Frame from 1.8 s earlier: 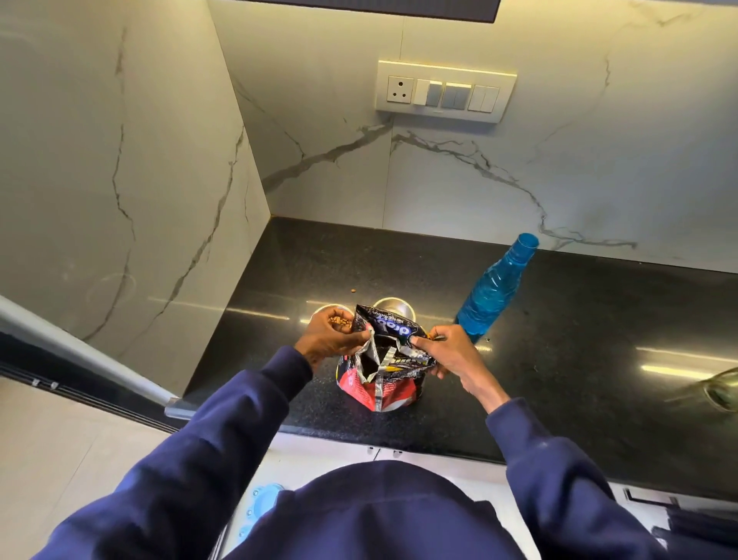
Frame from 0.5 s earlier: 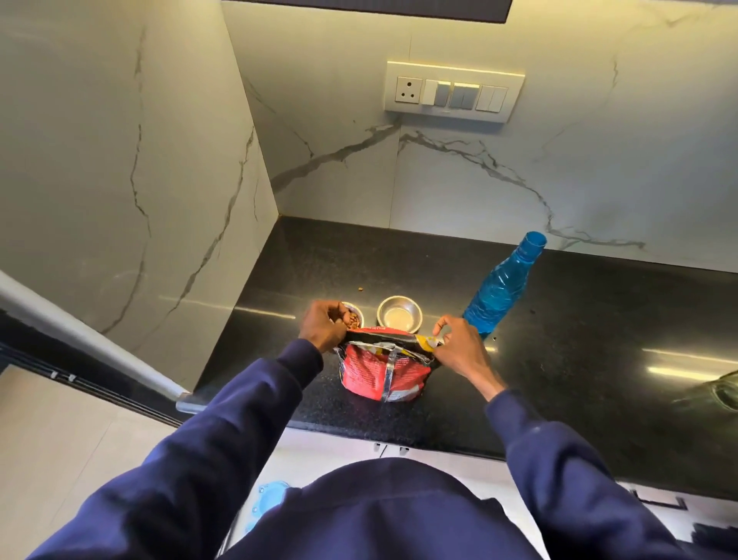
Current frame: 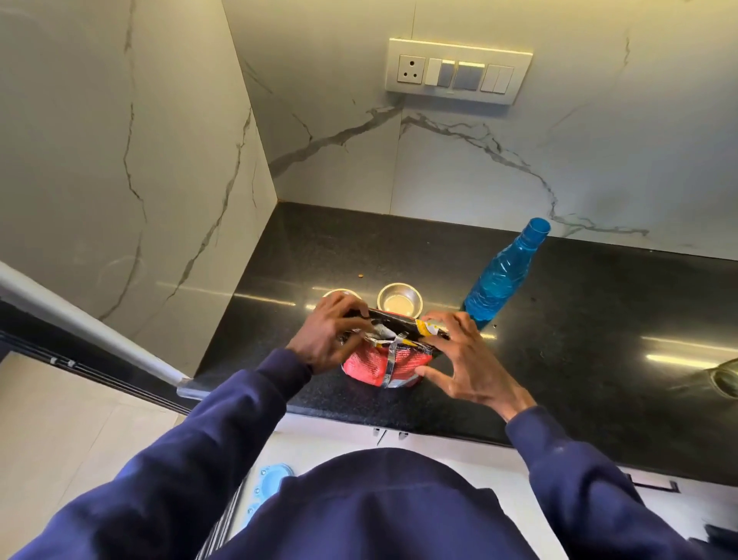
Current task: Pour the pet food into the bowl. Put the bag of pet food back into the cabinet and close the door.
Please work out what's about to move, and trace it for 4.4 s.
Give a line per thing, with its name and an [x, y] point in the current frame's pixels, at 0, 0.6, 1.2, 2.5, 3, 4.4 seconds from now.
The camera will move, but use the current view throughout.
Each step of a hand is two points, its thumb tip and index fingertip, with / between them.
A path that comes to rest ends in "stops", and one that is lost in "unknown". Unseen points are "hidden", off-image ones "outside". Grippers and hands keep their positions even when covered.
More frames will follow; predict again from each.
red and black pet food bag: [387, 351] [388, 353] [388, 351] [387, 351] [386, 350] [538, 170]
left hand: [364, 331]/[373, 327] [379, 331]/[377, 330] [374, 318]/[366, 330] [361, 334]/[356, 326] [358, 327]/[360, 315] [481, 121]/[470, 53]
right hand: [418, 366]/[422, 345] [422, 342]/[426, 338] [420, 328]/[424, 339] [407, 366]/[418, 322] [397, 389]/[414, 322] [664, 186]/[695, 107]

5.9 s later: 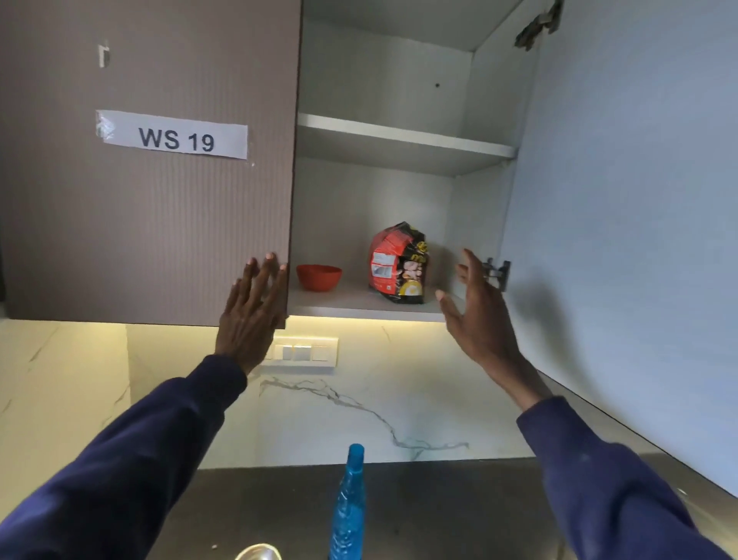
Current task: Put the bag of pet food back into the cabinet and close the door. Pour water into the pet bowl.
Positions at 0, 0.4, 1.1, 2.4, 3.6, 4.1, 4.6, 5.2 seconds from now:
brown cabinet door with instruction sheet: [634, 219] [634, 219] outside [394, 201] [358, 308] stops
blue plastic water bottle: [349, 508] [349, 508] [349, 508] [349, 508] [351, 507] [352, 540] [351, 538] [364, 528]
steel water bowl: [258, 553] [258, 553] [258, 553] [258, 553] [258, 553] outside outside [269, 540]
left hand: [270, 314]/[274, 266] [307, 323]/[282, 270] [346, 333]/[319, 276] [264, 306]/[249, 262] [245, 546]/[250, 549] outside outside [249, 553]/[246, 546]
right hand: [439, 294]/[464, 247] [568, 359]/[600, 294] [675, 409]/[732, 319] [284, 300]/[297, 255] [336, 465]/[345, 477] [340, 497]/[342, 500] [337, 495]/[338, 498] [298, 526]/[311, 514]

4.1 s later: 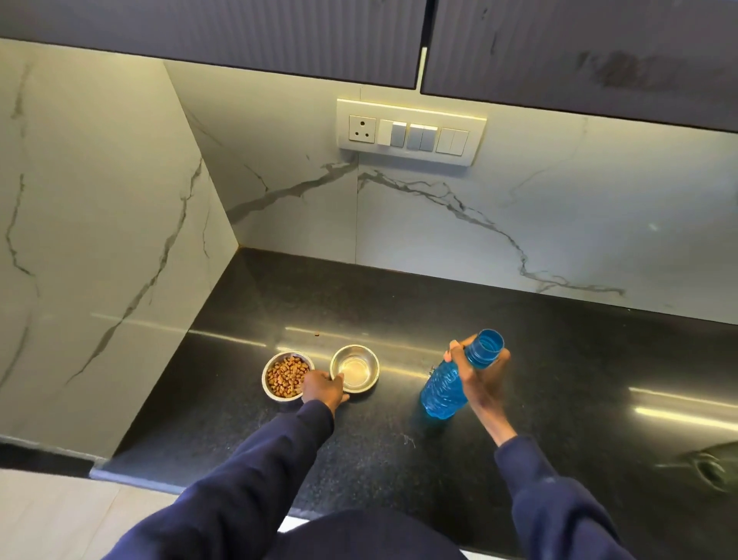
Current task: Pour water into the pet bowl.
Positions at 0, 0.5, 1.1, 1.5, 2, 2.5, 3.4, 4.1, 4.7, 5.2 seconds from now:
blue plastic water bottle: [455, 379] [455, 377] [473, 372] [484, 367] [494, 363] [498, 360] [497, 362] [469, 360] [458, 354] [457, 354]
steel water bowl: [354, 368] [362, 371] [366, 358] [365, 354] [368, 357] [369, 358] [375, 362] [374, 370] [364, 386] [367, 385]
left hand: [344, 379]/[344, 385] [348, 387]/[340, 377] [345, 376]/[342, 368] [344, 375]/[342, 366] [346, 375]/[345, 367] [347, 376]/[348, 369] [354, 378]/[351, 371] [355, 383]/[350, 378] [350, 401]/[347, 394] [354, 398]/[348, 395]
right hand: [452, 346]/[456, 353] [449, 344]/[451, 350] [399, 365]/[413, 353] [406, 372]/[416, 350] [413, 370]/[422, 349] [415, 370]/[426, 347] [417, 372]/[428, 350] [461, 330]/[464, 338] [462, 317]/[465, 331] [440, 331]/[459, 329]

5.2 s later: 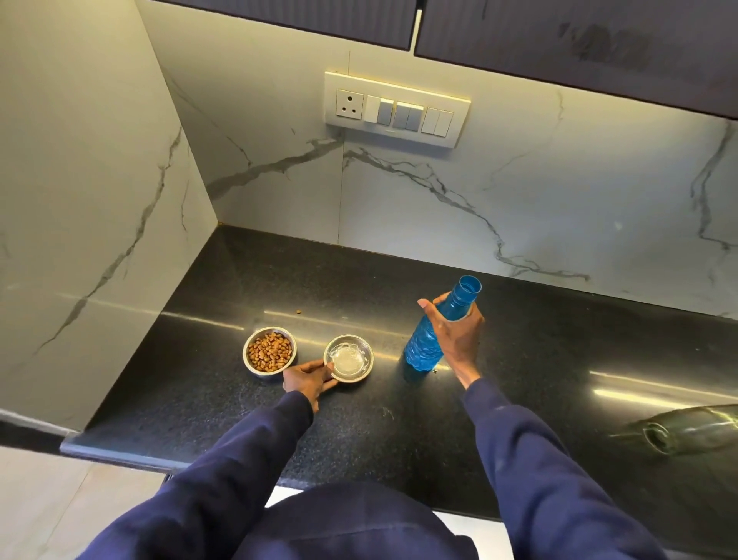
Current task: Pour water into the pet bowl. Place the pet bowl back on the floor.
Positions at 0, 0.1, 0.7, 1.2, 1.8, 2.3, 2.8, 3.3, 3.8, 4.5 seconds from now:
steel bowl of kibble: [269, 351] [269, 351] [269, 351] [268, 350] [258, 363] [121, 504] outside outside outside outside
steel water bowl: [348, 359] [349, 359] [348, 359] [344, 358] [332, 350] [211, 416] [70, 553] [126, 551] [189, 535] [202, 531]
left hand: [335, 371]/[329, 368] [331, 370]/[328, 369] [257, 380]/[253, 380] [254, 363]/[250, 362] [241, 384]/[239, 380] [109, 546]/[104, 547] outside outside outside outside
right hand: [421, 304]/[439, 303] [420, 312]/[443, 303] [383, 376]/[386, 374] [364, 364]/[367, 362] [354, 352]/[350, 362] [241, 402]/[240, 416] [102, 520]/[107, 533] [147, 532]/[146, 540] [201, 522]/[205, 525] [211, 521]/[214, 518]

